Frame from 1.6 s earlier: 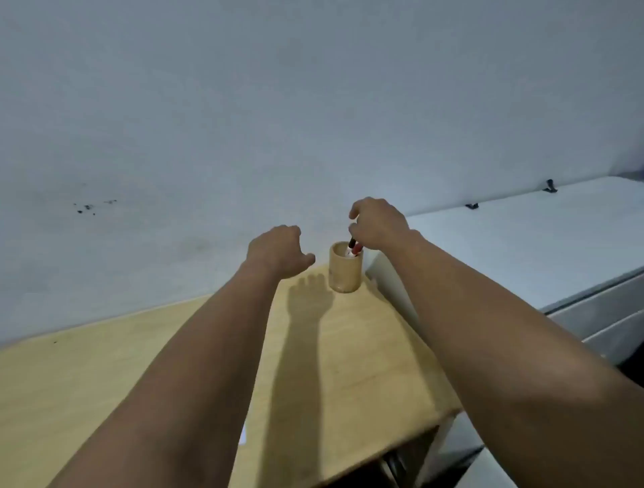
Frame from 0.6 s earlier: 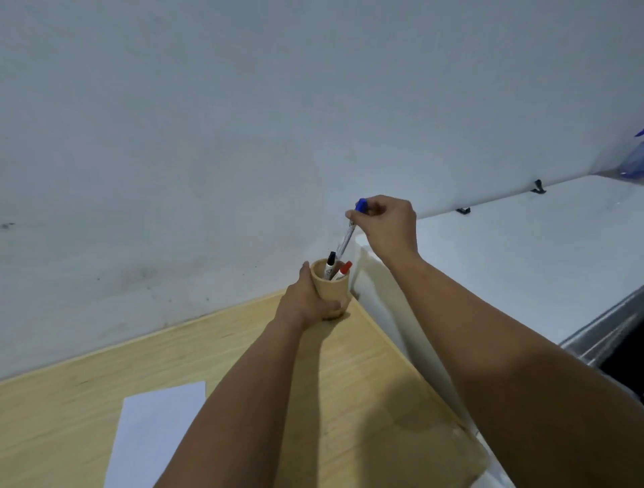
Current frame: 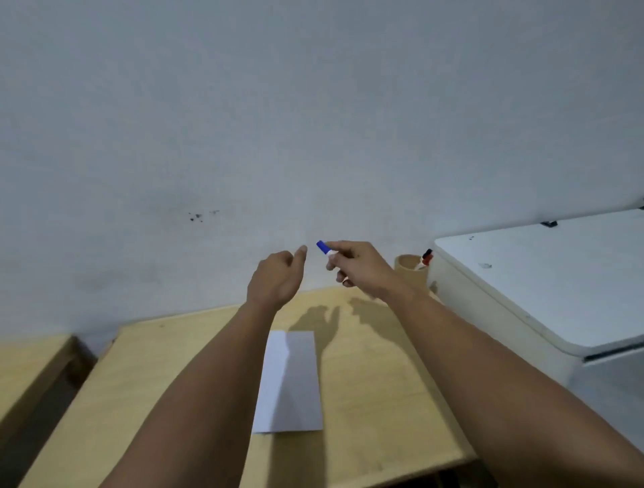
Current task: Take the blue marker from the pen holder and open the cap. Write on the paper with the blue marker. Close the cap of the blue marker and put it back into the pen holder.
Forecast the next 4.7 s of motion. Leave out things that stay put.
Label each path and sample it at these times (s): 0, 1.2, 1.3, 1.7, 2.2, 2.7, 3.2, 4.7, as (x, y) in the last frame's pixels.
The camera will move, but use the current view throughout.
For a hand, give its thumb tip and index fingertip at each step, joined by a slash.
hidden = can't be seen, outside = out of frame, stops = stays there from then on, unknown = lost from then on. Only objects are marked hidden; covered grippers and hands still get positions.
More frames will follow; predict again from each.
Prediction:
blue marker with white barrel: (335, 260) (329, 277) (330, 278) (323, 285) (314, 309) (289, 318) (287, 326) (281, 319)
blue marker cap: (323, 247) hidden hidden hidden (231, 347) stops
left hand: (304, 244)/(298, 276) (241, 338)/(229, 344) (241, 338)/(228, 345) (234, 330)/(220, 331) (278, 386)/(271, 354) (283, 383)/(269, 351) (279, 396)/(260, 352) (233, 347)/(236, 344)
right hand: (334, 257)/(325, 248) (316, 289)/(311, 276) (310, 283)/(310, 275) (307, 278)/(301, 282) (299, 301)/(293, 310) (270, 312)/(269, 322) (268, 325)/(274, 338) (291, 327)/(289, 317)

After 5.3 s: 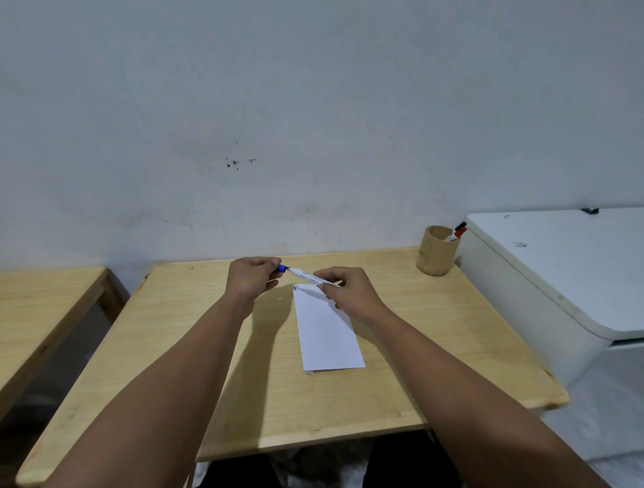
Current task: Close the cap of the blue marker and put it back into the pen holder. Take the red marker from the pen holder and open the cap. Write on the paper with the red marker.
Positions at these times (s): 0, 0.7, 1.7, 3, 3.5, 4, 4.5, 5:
blue marker with white barrel: (313, 279) (344, 250) (445, 213) (449, 239) stops
blue marker cap: (282, 269) (326, 237) (450, 193) (456, 233) stops
red marker with white barrel: (453, 238) (453, 238) hidden (469, 184) (315, 259) (310, 244) (357, 239) (329, 263)
red marker cap: (461, 231) (461, 231) hidden (468, 159) (303, 251) (283, 268) (265, 284) (248, 299)
left hand: (276, 263)/(279, 265) (324, 230)/(328, 230) (450, 256)/(432, 231) (436, 242)/(416, 223) (303, 226)/(306, 261) (256, 273)/(242, 292) (260, 280)/(238, 281) (311, 345)/(300, 307)
right hand: (324, 286)/(314, 277) (350, 263)/(346, 248) (449, 220)/(449, 212) (469, 166)/(466, 168) (312, 255)/(312, 270) (315, 253)/(309, 248) (341, 223)/(336, 233) (312, 256)/(309, 265)

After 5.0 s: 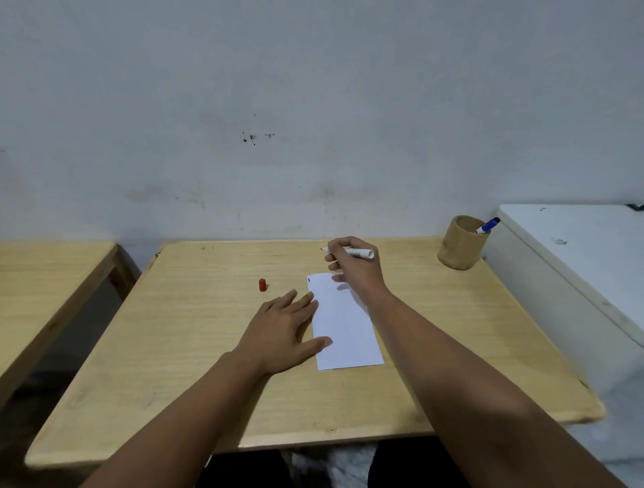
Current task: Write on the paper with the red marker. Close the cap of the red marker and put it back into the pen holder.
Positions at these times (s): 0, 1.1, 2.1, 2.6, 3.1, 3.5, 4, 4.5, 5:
red marker with white barrel: (350, 252) (335, 271) (360, 244) (330, 269) (345, 260) (386, 228) (483, 190) (475, 231) (475, 231)
red marker cap: (263, 285) (263, 285) (284, 262) (295, 251) (324, 247) (373, 213) (494, 164) (482, 226) (482, 226)
left hand: (328, 338)/(317, 296) (327, 336)/(310, 293) (265, 281)/(266, 273) (287, 251)/(289, 249) (315, 246)/(318, 245) (366, 213)/(366, 212) (457, 228)/(439, 204) (478, 247)/(458, 221) (478, 247)/(459, 221)
right hand: (332, 243)/(329, 253) (318, 267)/(318, 281) (364, 251)/(363, 241) (341, 276)/(330, 266) (355, 269)/(345, 258) (395, 238)/(391, 228) (482, 188)/(483, 186) (493, 200)/(480, 206) (497, 222)/(501, 216)

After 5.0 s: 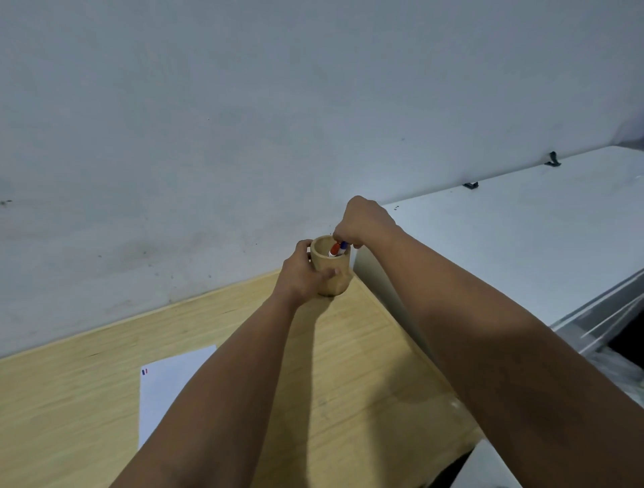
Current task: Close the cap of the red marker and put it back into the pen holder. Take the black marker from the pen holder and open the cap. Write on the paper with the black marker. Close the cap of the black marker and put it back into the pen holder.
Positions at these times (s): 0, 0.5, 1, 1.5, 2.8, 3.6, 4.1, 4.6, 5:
black marker with white barrel: hidden (289, 192) (125, 317) (101, 385) (177, 332) (178, 355) (180, 353) (199, 308) (177, 337)
black marker cap: hidden (312, 151) (167, 256) hidden (63, 410) (63, 410) (63, 410) (63, 410) (72, 398)
left hand: (338, 271)/(316, 244) (281, 242)/(268, 229) (59, 347)/(97, 326) (33, 337)/(47, 392) (162, 464)/(156, 408) (157, 466)/(134, 403) (158, 468)/(134, 405) (144, 443)/(124, 403) (72, 406)/(86, 398)
right hand: (348, 240)/(348, 234) (298, 155)/(310, 180) (145, 257)/(147, 280) (45, 387)/(59, 386) (152, 328)/(142, 342) (155, 361)/(163, 377) (152, 353)/(161, 369) (196, 299)/(192, 303) (188, 344)/(201, 335)

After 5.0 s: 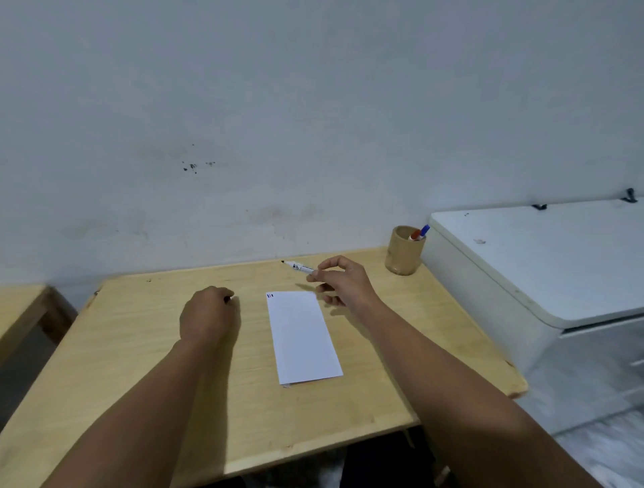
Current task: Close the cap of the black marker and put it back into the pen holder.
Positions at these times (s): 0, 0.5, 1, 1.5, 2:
black marker with white barrel: (305, 269) (294, 274) (301, 272) (337, 240) (414, 205)
black marker cap: (227, 298) (264, 262) (277, 261) (324, 228) (420, 182)
left hand: (228, 302)/(232, 302) (260, 254)/(263, 258) (273, 255)/(278, 257) (320, 218)/(325, 226) (407, 253)/(383, 222)
right hand: (311, 275)/(320, 271) (304, 286)/(296, 274) (309, 284)/(301, 272) (343, 252)/(340, 239) (412, 208)/(415, 204)

